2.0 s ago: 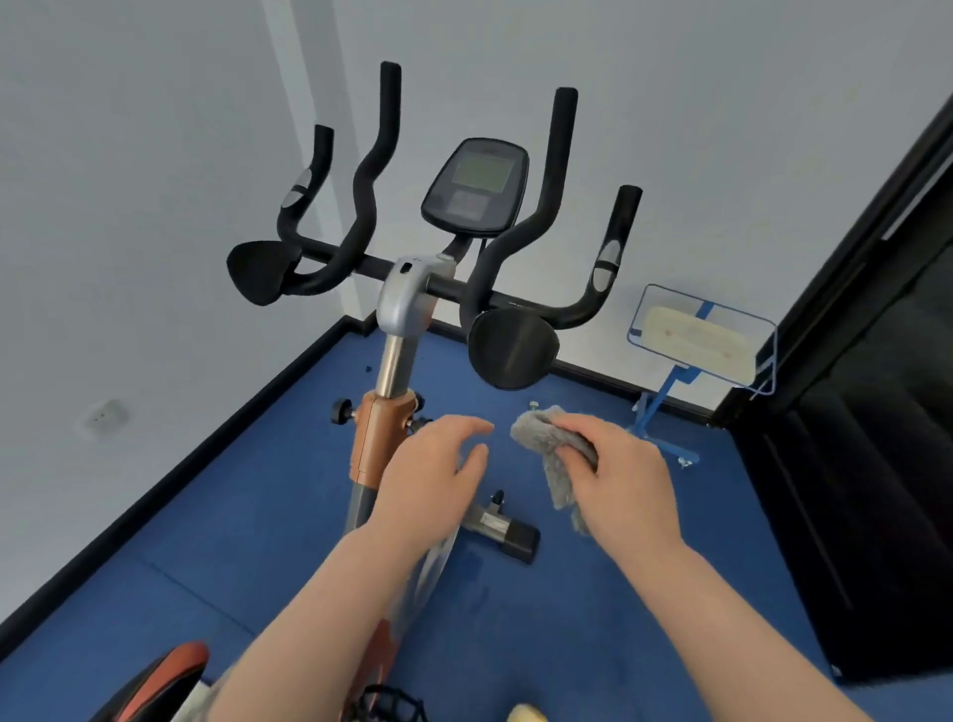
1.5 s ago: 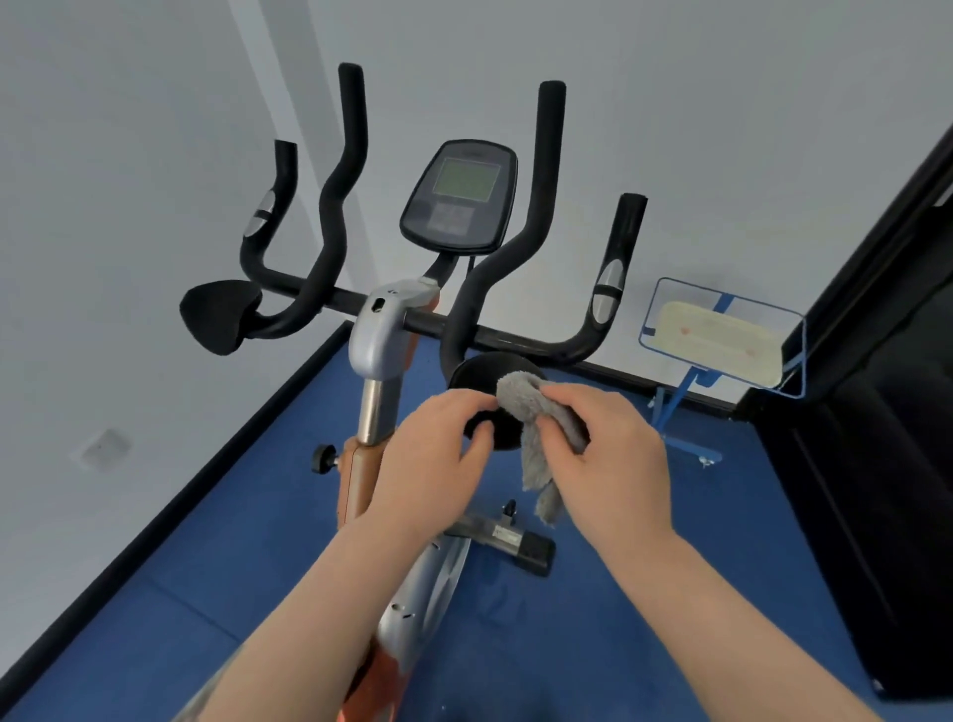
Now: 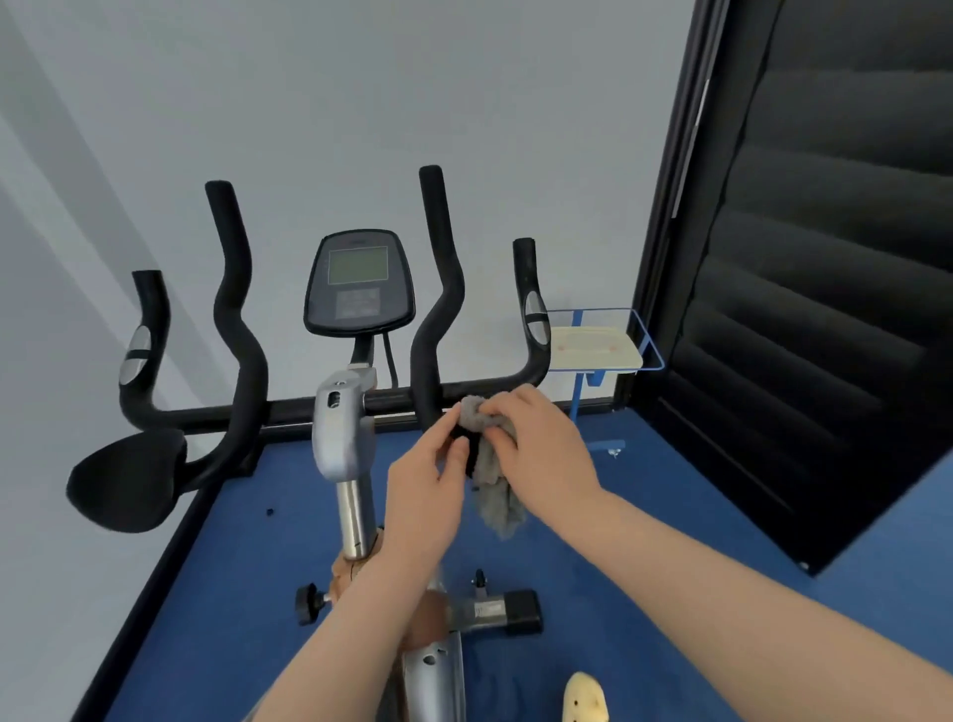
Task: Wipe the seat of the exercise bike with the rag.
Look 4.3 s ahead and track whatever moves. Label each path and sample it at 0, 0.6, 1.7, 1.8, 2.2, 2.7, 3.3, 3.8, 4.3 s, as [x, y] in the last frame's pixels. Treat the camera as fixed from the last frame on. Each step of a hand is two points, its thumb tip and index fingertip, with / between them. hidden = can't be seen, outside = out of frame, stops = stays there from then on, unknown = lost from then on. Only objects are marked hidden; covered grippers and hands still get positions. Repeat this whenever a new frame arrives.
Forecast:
grey cleaning rag: [490, 469] [493, 407] [499, 403] [499, 402] [502, 400] [503, 403] [514, 404] [496, 407] [502, 420]
left hand: [461, 442]/[464, 400] [455, 399]/[462, 421] [457, 407]/[465, 395] [456, 410]/[463, 398] [457, 410]/[463, 397] [454, 412]/[462, 397] [455, 412]/[461, 395] [457, 421]/[461, 403] unknown
right hand: [490, 417]/[480, 407] [487, 386]/[494, 376] [514, 384]/[522, 391] [513, 386]/[518, 394] [516, 391]/[517, 386] [517, 388]/[522, 382] [525, 412]/[530, 394] [506, 379]/[509, 387] [503, 414]/[469, 393]

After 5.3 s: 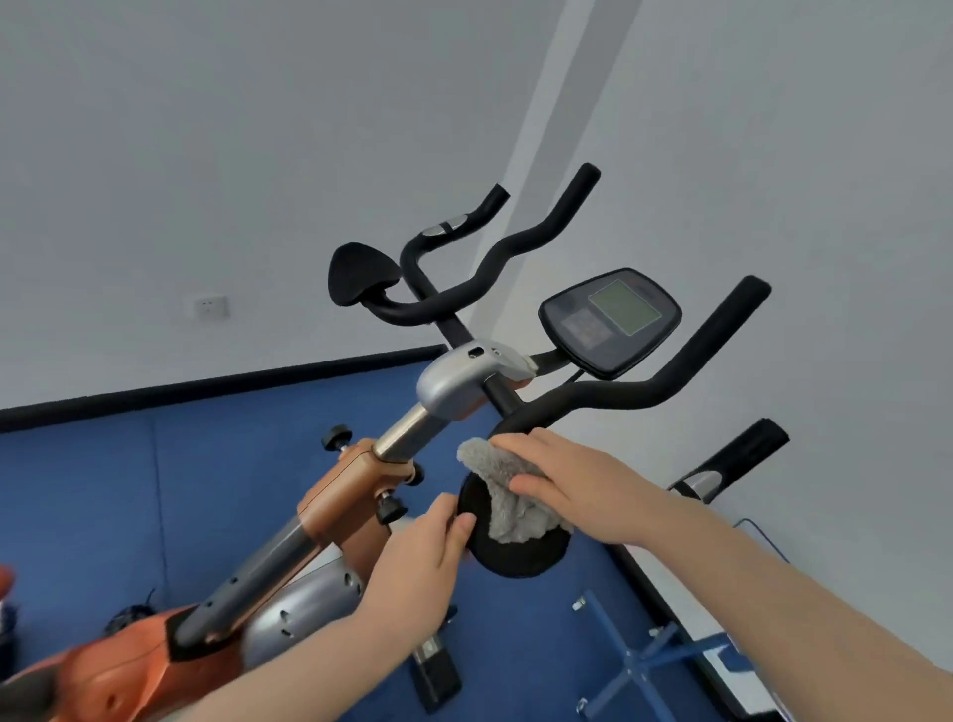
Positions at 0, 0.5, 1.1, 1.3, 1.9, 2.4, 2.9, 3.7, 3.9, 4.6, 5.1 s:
grey cleaning rag: [508, 494] [493, 499] [507, 483] [522, 493] [538, 509] [516, 551] [512, 545] [534, 491] [522, 484] [488, 518] [546, 506]
left hand: [471, 509]/[467, 534] [468, 506]/[468, 530] [488, 454]/[508, 444] [497, 450]/[511, 451] [499, 459]/[490, 474] [499, 457]/[499, 466] [496, 460]/[501, 463] [498, 459]/[493, 468] [494, 461]/[496, 471] [498, 459]/[499, 468] [523, 465]/[542, 449]
right hand: [507, 474]/[484, 440] [472, 481]/[465, 469] [512, 456]/[530, 468] [536, 477]/[556, 500] [548, 514]/[568, 520] [511, 549]/[547, 593] [506, 519]/[524, 570] [542, 487]/[568, 478] [490, 495]/[528, 477] [513, 476]/[524, 465] [558, 488]/[573, 470]

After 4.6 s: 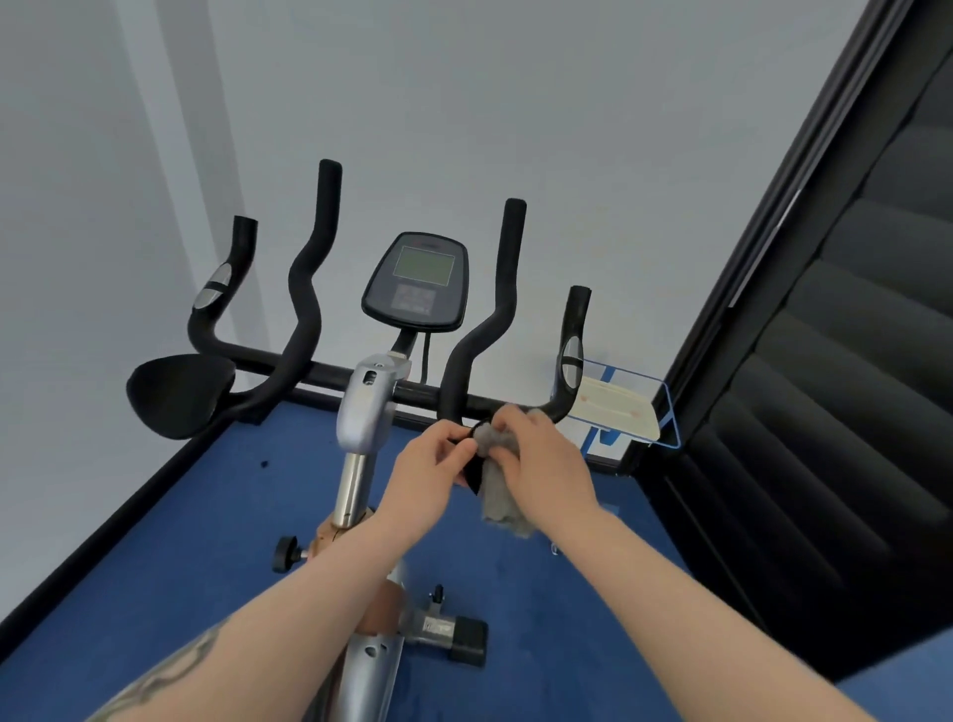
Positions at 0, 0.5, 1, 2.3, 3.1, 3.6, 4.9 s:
grey cleaning rag: [502, 479] [525, 438] [539, 435] [539, 438] [489, 421] [528, 443] [532, 413]
left hand: [472, 438]/[478, 443] [489, 427]/[490, 407] [486, 437]/[486, 410] [486, 439]/[486, 411] [458, 447]/[473, 420] [474, 446]/[489, 425] [522, 417]/[513, 413]
right hand: [493, 439]/[494, 425] [525, 421]/[520, 403] [538, 446]/[550, 426] [535, 445]/[551, 421] [498, 432]/[495, 406] [531, 453]/[521, 428] [545, 407]/[522, 401]

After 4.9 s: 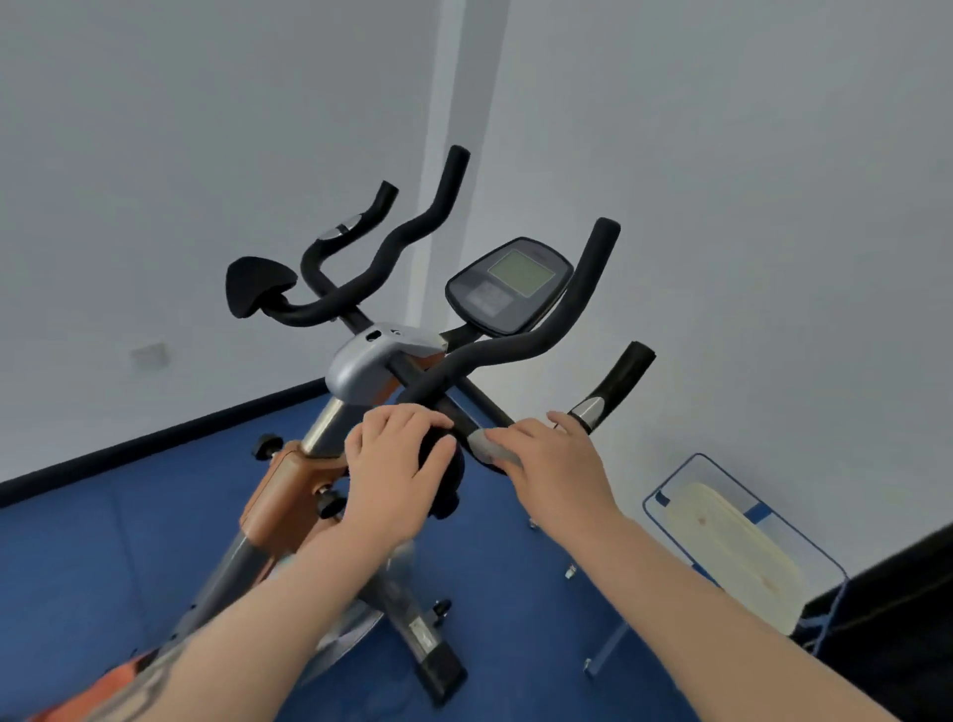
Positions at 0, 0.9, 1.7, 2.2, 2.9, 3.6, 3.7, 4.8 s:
grey cleaning rag: [488, 445] [468, 419] [473, 421] [469, 421] [498, 457] [486, 450] [480, 437] [468, 422]
left hand: [445, 432]/[454, 428] [442, 423]/[441, 420] [438, 431]/[436, 422] [436, 427]/[438, 425] [439, 429]/[454, 422] stops
right hand: [506, 448]/[487, 428] [458, 404]/[446, 405] [443, 423]/[458, 422] [451, 411]/[448, 406] [507, 468]/[489, 442] [485, 459]/[472, 442] [466, 436]/[456, 421] [447, 408]/[458, 403]

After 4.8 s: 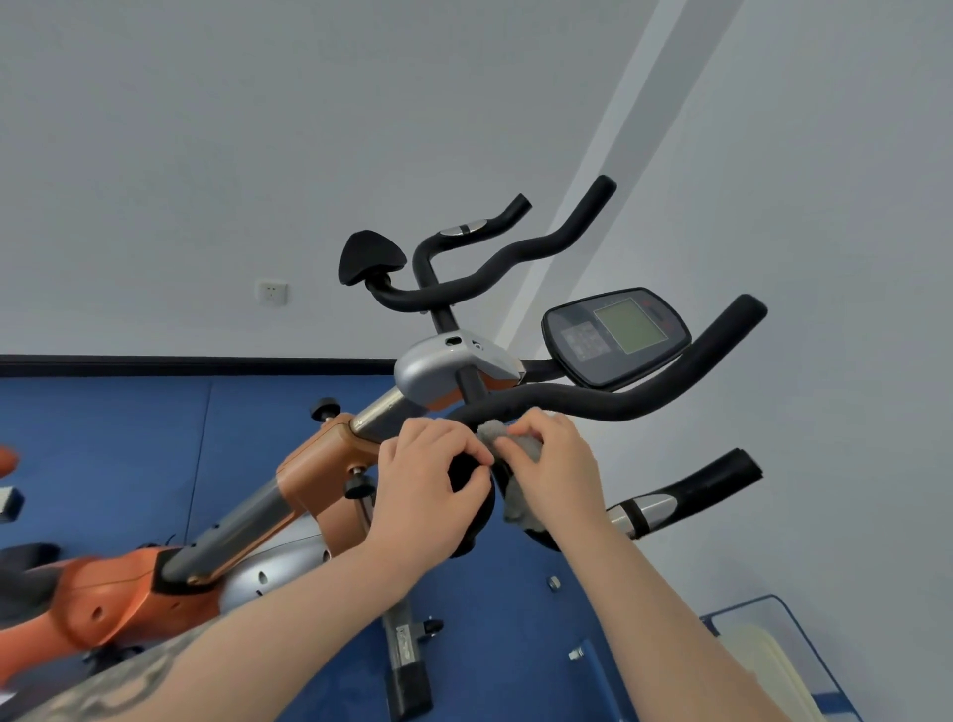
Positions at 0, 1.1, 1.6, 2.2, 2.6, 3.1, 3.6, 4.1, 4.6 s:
grey cleaning rag: [514, 464] [555, 495] [655, 499] [678, 502] [623, 501] [592, 509] [630, 516] [623, 528] [604, 557]
left hand: [484, 468]/[491, 465] [494, 477]/[505, 494] [558, 467]/[561, 483] [555, 466]/[558, 483] [541, 449]/[555, 466] [540, 452]/[552, 467] [534, 453]/[548, 470] [572, 475]/[592, 460] [624, 522]/[611, 498]
right hand: [497, 441]/[510, 441] [546, 503]/[555, 472] [642, 504]/[648, 475] [667, 507]/[683, 477] [618, 491]/[621, 481] [595, 509]/[594, 481] [621, 531]/[630, 503] [614, 524]/[622, 489] [598, 537]/[622, 504]

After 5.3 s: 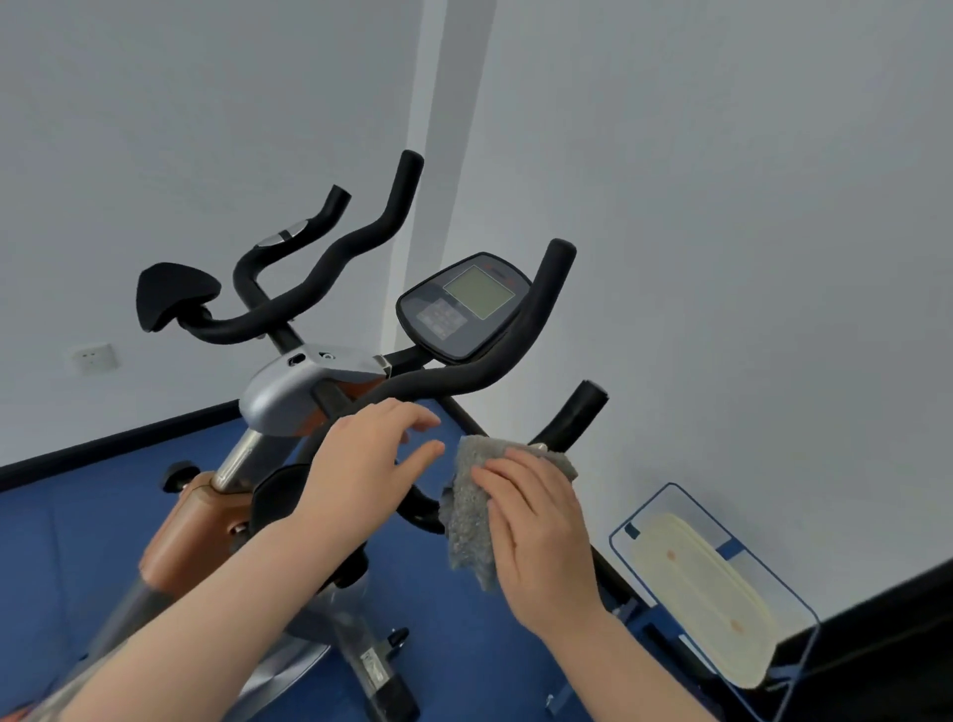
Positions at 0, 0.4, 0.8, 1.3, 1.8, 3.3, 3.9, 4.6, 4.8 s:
grey cleaning rag: [488, 499] [470, 501] [455, 511] [452, 491] [422, 485] [495, 482] [501, 476] [445, 481] [441, 482]
left hand: [441, 445]/[440, 421] [407, 447]/[417, 445] [402, 447]/[412, 445] [379, 453]/[385, 451] [376, 453]/[382, 451] [362, 449]/[376, 449] [367, 448]/[378, 448] [363, 446]/[371, 448] [361, 449]/[370, 449]
right hand: [492, 495]/[475, 470] [454, 509]/[459, 482] [465, 518]/[458, 484] [414, 512]/[429, 478] [391, 470]/[412, 482] [485, 467]/[488, 465] [500, 472]/[489, 460] [396, 463]/[421, 488] [392, 483]/[423, 498]

